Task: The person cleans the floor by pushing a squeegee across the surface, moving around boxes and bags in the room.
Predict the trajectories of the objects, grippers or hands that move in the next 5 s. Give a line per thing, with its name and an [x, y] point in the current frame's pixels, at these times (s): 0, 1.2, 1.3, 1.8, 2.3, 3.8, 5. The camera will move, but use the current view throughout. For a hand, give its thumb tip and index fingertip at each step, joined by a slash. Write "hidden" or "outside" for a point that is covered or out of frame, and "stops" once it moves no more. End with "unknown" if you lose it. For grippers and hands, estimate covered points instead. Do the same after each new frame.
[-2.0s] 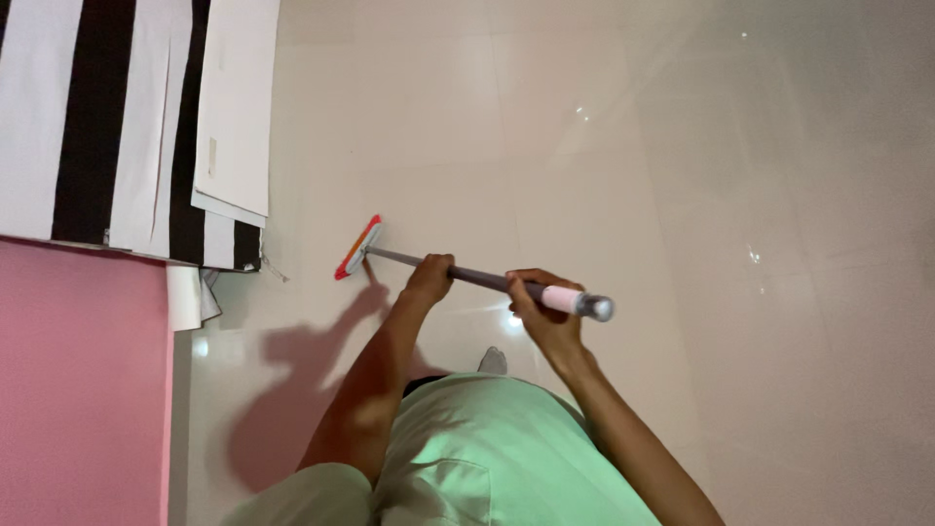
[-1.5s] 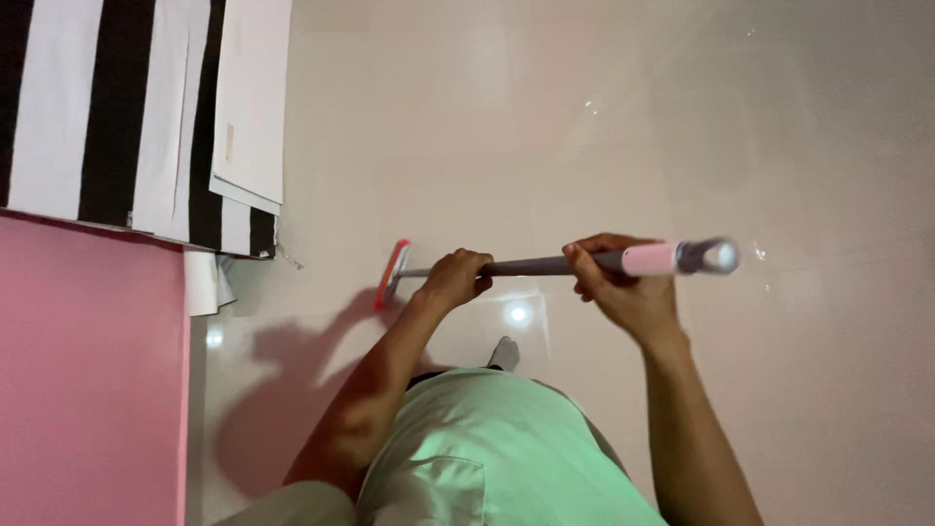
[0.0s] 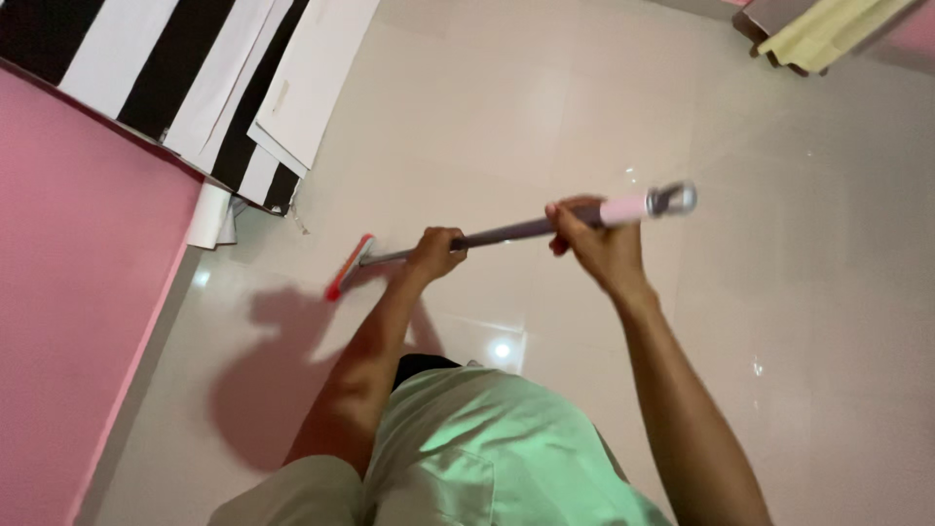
long-handled squeegee with red head: [479, 240] [422, 277] [412, 277] [453, 223] [501, 225] [456, 239] [448, 276]
left hand: [463, 248]/[461, 243] [418, 286]/[411, 289] [413, 286]/[404, 289] [448, 240]/[441, 238] [469, 233]/[478, 230] [450, 252]/[451, 252] [438, 290]/[432, 286]
right hand: [549, 205]/[550, 213] [460, 245]/[460, 244] [448, 247]/[448, 245] [497, 191]/[494, 190] [561, 215]/[560, 217] [501, 202]/[499, 195] [513, 249]/[516, 241]

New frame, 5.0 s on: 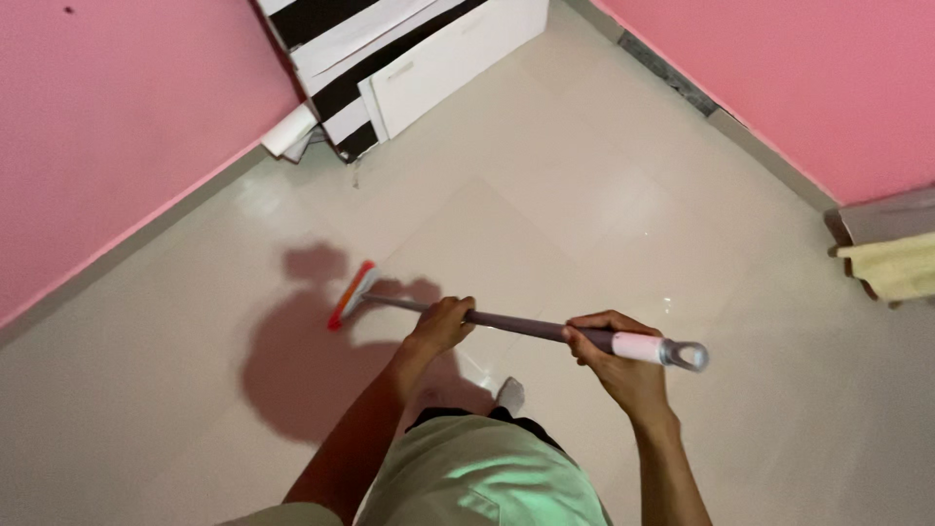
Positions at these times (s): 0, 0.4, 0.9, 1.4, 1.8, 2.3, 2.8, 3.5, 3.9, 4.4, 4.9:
long-handled squeegee with red head: [491, 320] [452, 346] [535, 335] [548, 342] [556, 349] [481, 374] [511, 374] [524, 340] [500, 326] [540, 335] [402, 341]
left hand: [471, 325]/[468, 318] [434, 344]/[433, 344] [507, 329]/[510, 330] [520, 322]/[519, 317] [525, 334]/[523, 332] [455, 367]/[448, 363] [493, 366]/[488, 365] [507, 335]/[503, 337] [486, 325]/[475, 322] [528, 337]/[525, 332] [396, 333]/[392, 337]
right hand: [565, 332]/[571, 327] [517, 355]/[520, 343] [624, 350]/[627, 343] [609, 383]/[614, 377] [629, 391]/[635, 391] [571, 372]/[570, 362] [592, 373]/[590, 365] [561, 346]/[564, 347] [565, 314]/[572, 320] [594, 323]/[601, 329] [452, 307]/[460, 323]

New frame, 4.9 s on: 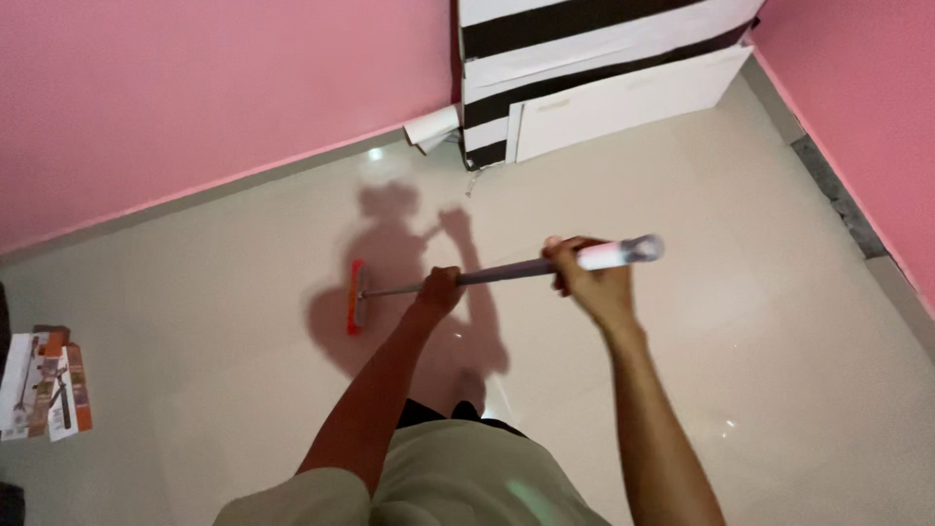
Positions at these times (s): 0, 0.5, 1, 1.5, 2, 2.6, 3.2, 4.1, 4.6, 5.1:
long-handled squeegee with red head: [476, 276] [484, 252] [392, 272] [374, 267] [411, 237] [406, 227] [426, 215] [326, 237] [314, 234] [335, 236]
left hand: [465, 281]/[460, 283] [478, 267]/[472, 267] [393, 280]/[390, 281] [381, 279]/[379, 278] [413, 254]/[412, 254] [412, 245]/[403, 244] [436, 229]/[432, 227] [330, 256]/[336, 254] [325, 250]/[333, 249] [352, 244]/[363, 246]
right hand: [548, 239]/[546, 260] [545, 203]/[545, 218] [421, 231]/[428, 245] [408, 224]/[416, 236] [439, 176]/[449, 192] [452, 186]/[451, 190] [465, 177]/[471, 182] [369, 189]/[375, 194] [341, 196]/[352, 198] [332, 210]/[346, 212]

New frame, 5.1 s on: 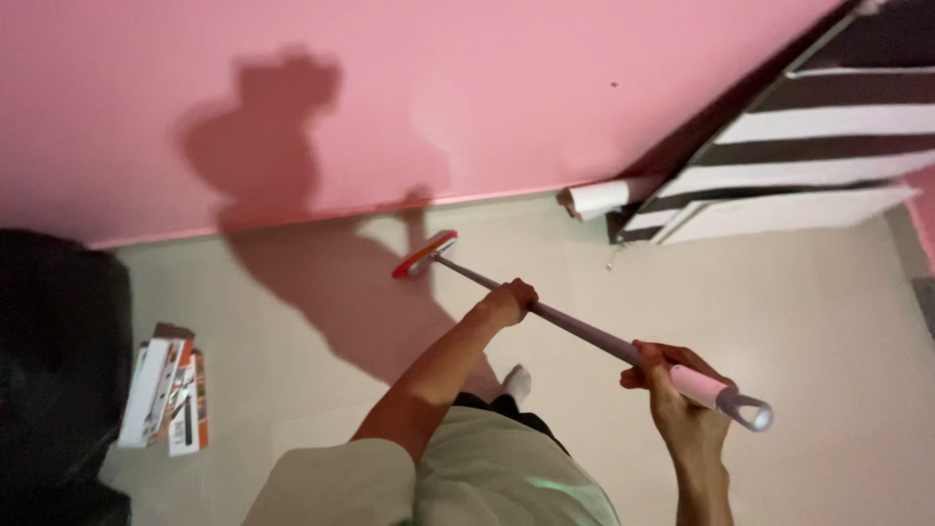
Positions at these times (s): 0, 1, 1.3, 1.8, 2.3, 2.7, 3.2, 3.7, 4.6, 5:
long-handled squeegee with red head: [549, 314] [481, 322] [527, 341] [507, 353] [496, 349] [501, 348] [473, 314] [473, 352] [492, 324] [511, 336]
left hand: [522, 303]/[530, 306] [450, 312]/[458, 318] [490, 331]/[500, 333] [482, 337]/[483, 336] [468, 341]/[468, 336] [466, 333]/[478, 331] [453, 309]/[454, 291] [464, 346]/[456, 340] [471, 312]/[474, 311] [493, 333]/[489, 327]
right hand: [646, 346]/[644, 343] [573, 340]/[566, 334] [625, 372]/[619, 366] [593, 389]/[587, 384] [606, 363]/[597, 359] [607, 365]/[599, 361] [548, 350]/[547, 348] [567, 368]/[567, 365] [579, 346]/[577, 346] [573, 363]/[574, 370]

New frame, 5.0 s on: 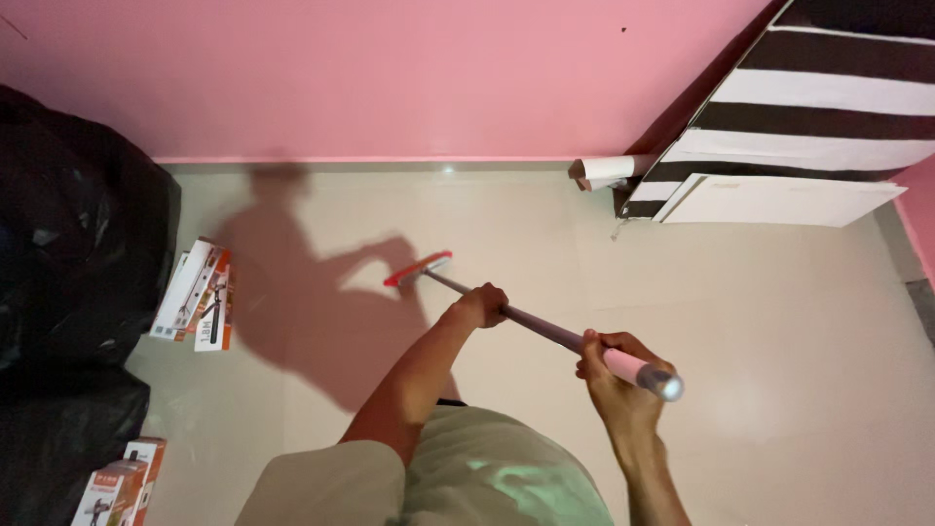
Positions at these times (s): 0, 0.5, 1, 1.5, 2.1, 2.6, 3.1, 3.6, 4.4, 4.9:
long-handled squeegee with red head: [520, 317] [381, 341] [476, 318] [521, 324] [463, 356] [395, 362] [437, 369] [378, 388] [472, 353] [479, 355]
left hand: [502, 321]/[498, 315] [363, 340]/[363, 343] [450, 318]/[456, 308] [494, 322]/[498, 315] [440, 349]/[442, 347] [377, 354]/[377, 356] [428, 365]/[426, 365] [364, 379]/[376, 375] [462, 351]/[453, 343] [457, 339]/[461, 334]
right hand: [584, 332]/[585, 342] [434, 341]/[437, 338] [540, 329]/[544, 332] [587, 339]/[590, 343] [533, 367]/[533, 364] [462, 377]/[459, 369] [511, 392]/[514, 387] [434, 411]/[435, 399] [542, 371]/[541, 372] [544, 386]/[543, 384]

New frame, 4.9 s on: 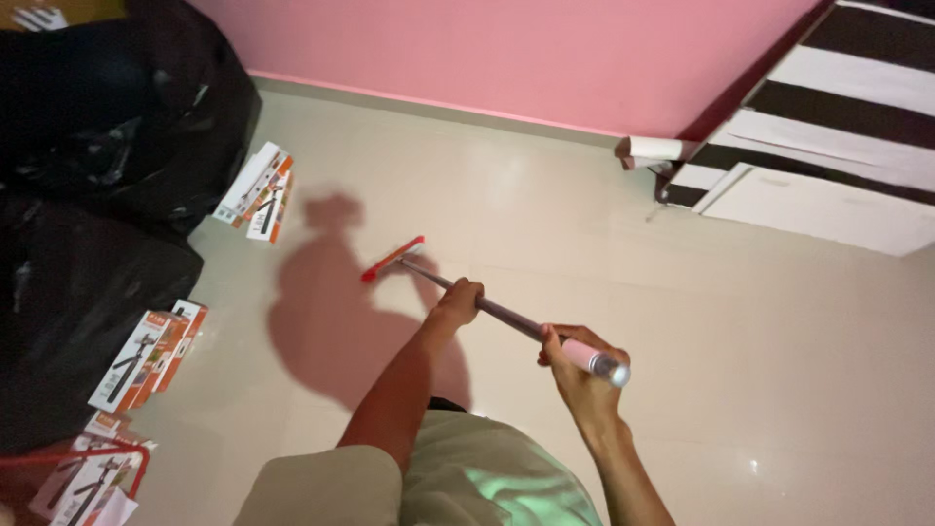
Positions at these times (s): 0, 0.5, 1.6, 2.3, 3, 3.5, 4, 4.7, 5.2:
long-handled squeegee with red head: [495, 310] [579, 320] [473, 324] [565, 335] [543, 327] [504, 352] [522, 291] [566, 315] [677, 371]
left hand: [477, 301]/[482, 297] [563, 302]/[555, 310] [450, 326]/[462, 312] [528, 331]/[538, 332] [501, 322]/[501, 321] [471, 351]/[468, 348] [495, 300]/[487, 296] [529, 313]/[520, 311] [606, 351]/[603, 348]
right hand: [550, 329]/[550, 329] [655, 344]/[652, 356] [555, 341]/[555, 336] [684, 356]/[685, 359] [655, 347]/[655, 352] [581, 368]/[582, 367] [598, 283]/[603, 282] [698, 328]/[697, 324] [820, 409]/[823, 421]

